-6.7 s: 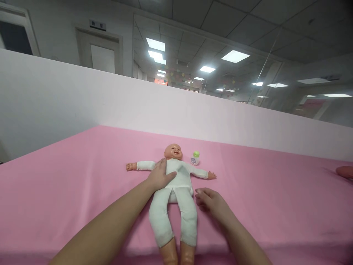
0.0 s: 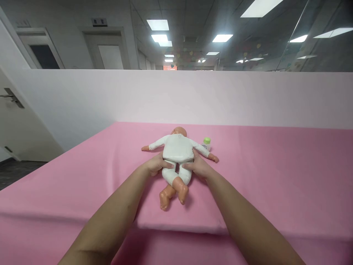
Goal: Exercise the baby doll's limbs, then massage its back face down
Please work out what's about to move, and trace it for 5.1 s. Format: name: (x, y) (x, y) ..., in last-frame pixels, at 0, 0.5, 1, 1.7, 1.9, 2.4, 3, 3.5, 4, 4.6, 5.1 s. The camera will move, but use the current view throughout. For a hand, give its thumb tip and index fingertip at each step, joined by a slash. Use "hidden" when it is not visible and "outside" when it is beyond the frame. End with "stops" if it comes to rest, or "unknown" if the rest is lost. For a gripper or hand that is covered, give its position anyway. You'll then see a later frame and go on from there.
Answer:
baby doll in white outfit: (178, 148) (179, 150) (179, 151) (179, 154) (179, 154) (180, 158) stops
left hand: (174, 167)/(178, 151) (168, 173)/(176, 158) (170, 167)/(178, 158) (163, 161)/(161, 156) (167, 148)/(164, 145) (175, 158)/(174, 157) (177, 164)/(176, 168) (177, 164)/(176, 167) (174, 169)/(171, 173) (178, 169)/(175, 171) (180, 172)/(179, 169)

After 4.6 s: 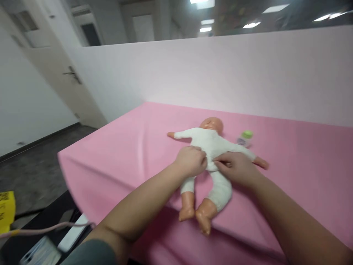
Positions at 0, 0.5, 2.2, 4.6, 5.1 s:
white power bank: (73, 233) (73, 233) (73, 233) hidden (91, 218)
left hand: (206, 160)/(202, 161) (208, 163)/(207, 160) (130, 191)/(121, 183) unknown

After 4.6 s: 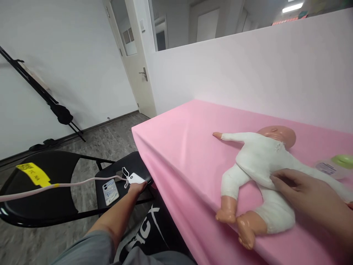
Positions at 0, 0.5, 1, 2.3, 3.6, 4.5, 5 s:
baby doll in white outfit: (263, 159) (264, 161) (263, 161) (270, 160) (265, 165) (261, 166) (261, 167)
right hand: (273, 181)/(271, 178) (274, 179)/(273, 178) (277, 179)/(275, 184) (286, 177)/(277, 179) (274, 176)/(271, 166) (275, 174)/(271, 162) (277, 176)/(273, 158)

